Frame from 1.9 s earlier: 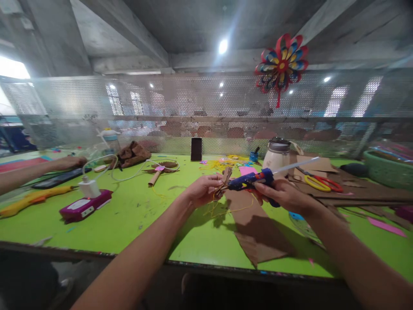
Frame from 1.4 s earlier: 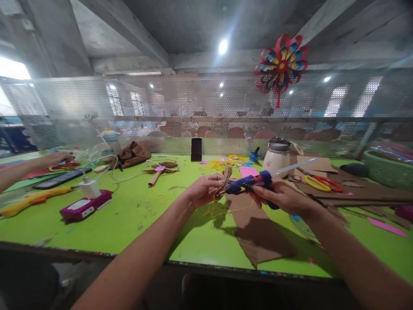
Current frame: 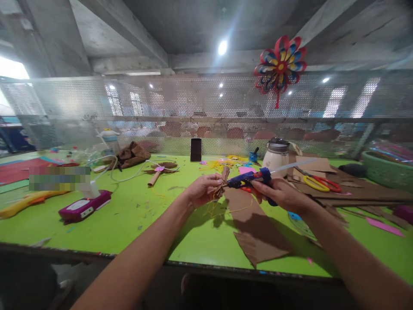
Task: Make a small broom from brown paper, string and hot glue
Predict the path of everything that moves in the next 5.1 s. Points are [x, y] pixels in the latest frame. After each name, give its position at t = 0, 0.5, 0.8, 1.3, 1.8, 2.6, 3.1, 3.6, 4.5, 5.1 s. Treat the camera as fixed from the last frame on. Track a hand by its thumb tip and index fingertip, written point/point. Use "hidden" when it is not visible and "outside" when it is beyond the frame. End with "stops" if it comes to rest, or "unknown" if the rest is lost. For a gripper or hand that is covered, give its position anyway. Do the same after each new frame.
brown paper broom bundle: [222, 182] [221, 179] [220, 179] [210, 172] [209, 171] [220, 174] [220, 172] [220, 173] [221, 177] [224, 180]
blue hot glue gun: [252, 179] [251, 181] [253, 179] [261, 173] [258, 186] [264, 193] stops
yellow string: [219, 205] [218, 204] [217, 204] [208, 198] [207, 197] [218, 201] [218, 206] [218, 210] [219, 212] [221, 215]
left hand: [224, 185]/[222, 182] [224, 181]/[224, 181] [223, 181]/[223, 179] [212, 174]/[210, 176] [213, 173]/[212, 174] [225, 178]/[223, 176] [223, 176]/[224, 176] [226, 174]/[223, 178] [227, 176]/[223, 181] [230, 179]/[226, 184]
right hand: [253, 184]/[259, 200] [252, 187]/[258, 205] [256, 185]/[259, 201] [260, 177]/[260, 175] [259, 192]/[253, 185] [226, 188]/[232, 197] [223, 189]/[226, 200] [223, 189]/[225, 201] [225, 188]/[228, 200] [226, 187]/[230, 201]

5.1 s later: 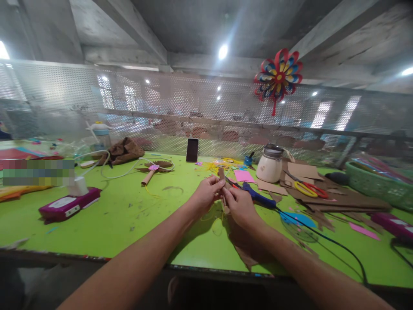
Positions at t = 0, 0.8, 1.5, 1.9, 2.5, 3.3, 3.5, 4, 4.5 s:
brown paper broom bundle: [222, 182] [216, 177] [224, 183] [222, 179] [213, 185] [221, 185] [226, 182] [224, 181] [223, 180]
yellow string: [218, 217] [213, 209] [214, 205] [213, 205] [210, 208] [212, 215] [215, 212] [219, 208] [216, 207]
left hand: [229, 182]/[224, 186] [220, 175]/[218, 178] [223, 181]/[227, 185] [222, 180]/[225, 181] [216, 173]/[225, 181] [225, 180]/[227, 185] [228, 183]/[229, 185] [223, 188]/[226, 184] [218, 183]/[225, 179]
right hand: [224, 190]/[227, 204] [219, 194]/[219, 198] [227, 193]/[234, 202] [229, 193]/[228, 198] [224, 192]/[223, 196] [232, 182]/[224, 183] [229, 182]/[224, 183] [226, 186]/[226, 184] [231, 184]/[229, 179]

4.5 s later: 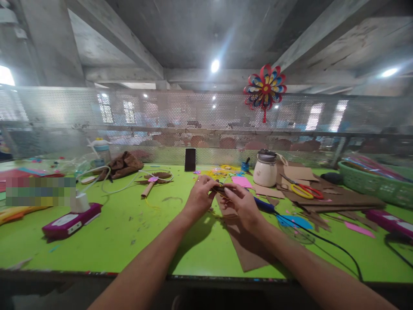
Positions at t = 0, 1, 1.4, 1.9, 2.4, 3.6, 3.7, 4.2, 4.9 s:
brown paper broom bundle: [219, 188] [217, 187] [218, 188] [224, 181] [226, 174] [199, 183] [193, 185] [195, 191] [184, 189]
yellow string: [215, 215] [216, 183] [216, 187] [227, 208] [223, 190] [213, 202] [204, 205] [198, 214] hidden
left hand: [216, 191]/[222, 187] [208, 184]/[211, 182] [209, 184]/[207, 184] [219, 214]/[218, 218] [213, 188]/[205, 198] [190, 165]/[200, 170] [185, 167]/[193, 172] [188, 174]/[192, 181] [177, 174]/[179, 179]
right hand: [227, 191]/[225, 187] [229, 187]/[228, 186] [230, 188]/[227, 188] [235, 184]/[233, 183] [238, 179]/[237, 178] [214, 203]/[215, 211] [212, 212]/[213, 221] [206, 238]/[204, 247] [206, 273]/[210, 284]

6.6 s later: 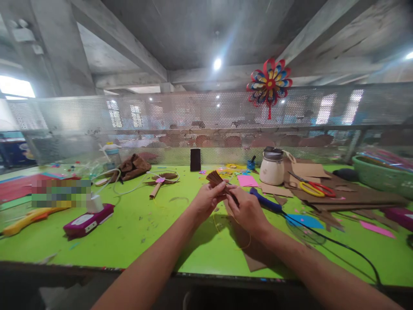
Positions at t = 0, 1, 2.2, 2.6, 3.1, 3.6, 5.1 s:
brown paper broom bundle: [218, 183] [221, 190] [216, 212] [213, 198] [196, 183] [190, 186] [216, 209]
yellow string: [236, 241] [241, 240] [245, 236] [243, 233] [235, 214] [203, 223] [217, 228]
left hand: [227, 184]/[229, 182] [226, 191]/[227, 187] [222, 192]/[228, 190] [213, 193]/[220, 193] [197, 171]/[201, 175] [191, 181]/[193, 178] [225, 201]/[225, 198]
right hand: [229, 197]/[224, 194] [229, 194]/[223, 195] [227, 203]/[230, 208] [216, 188]/[210, 186] [210, 163]/[210, 165] [217, 176]/[218, 174] [215, 214]/[220, 219]

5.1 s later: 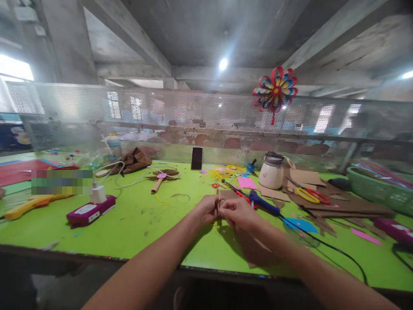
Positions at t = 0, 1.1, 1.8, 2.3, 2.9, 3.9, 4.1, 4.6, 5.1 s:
brown paper broom bundle: [218, 208] [213, 201] [213, 196] [215, 193] [224, 198] [225, 202] [225, 205] [224, 203] [219, 201]
yellow string: [219, 226] [215, 226] [212, 226] [213, 235] [214, 246] stops
left hand: [226, 201]/[227, 198] [214, 189]/[218, 191] [211, 186]/[218, 187] [218, 182]/[223, 187] [230, 190]/[233, 194] [230, 191]/[236, 201] [235, 193]/[236, 201] [229, 191]/[233, 197] [220, 189]/[225, 192]
right hand: [218, 212]/[223, 217] [225, 245]/[226, 249] [225, 267]/[221, 274] [228, 191]/[231, 201] [231, 182]/[231, 185] [231, 186]/[230, 186] [230, 187]/[230, 187] [235, 190]/[228, 183] [225, 197]/[218, 195]

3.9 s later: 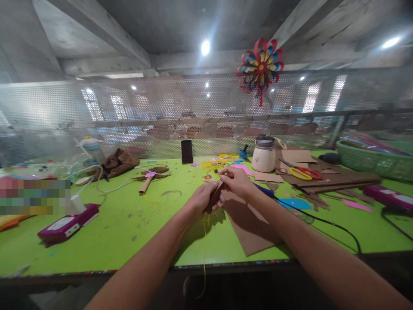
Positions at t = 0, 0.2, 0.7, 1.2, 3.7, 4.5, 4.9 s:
brown paper broom bundle: [215, 195] [215, 197] [214, 195] [209, 194] [96, 184] [205, 185] [205, 186]
blue hot glue gun: [265, 190] [265, 190] [265, 190] [265, 190] [265, 190] [246, 186] [254, 173]
yellow string: [206, 237] [206, 240] [207, 241] [207, 239] hidden [204, 171] [202, 194]
left hand: [219, 182]/[227, 191] [224, 184]/[226, 191] [218, 182]/[223, 187] [209, 181]/[214, 183] [116, 178]/[113, 175] [205, 180]/[210, 181] [204, 181]/[211, 183]
right hand: [220, 177]/[220, 177] [219, 177]/[220, 178] [225, 180]/[217, 174] [214, 189]/[207, 188] [222, 148]/[223, 146] [254, 192]/[253, 187] [255, 180]/[256, 182]

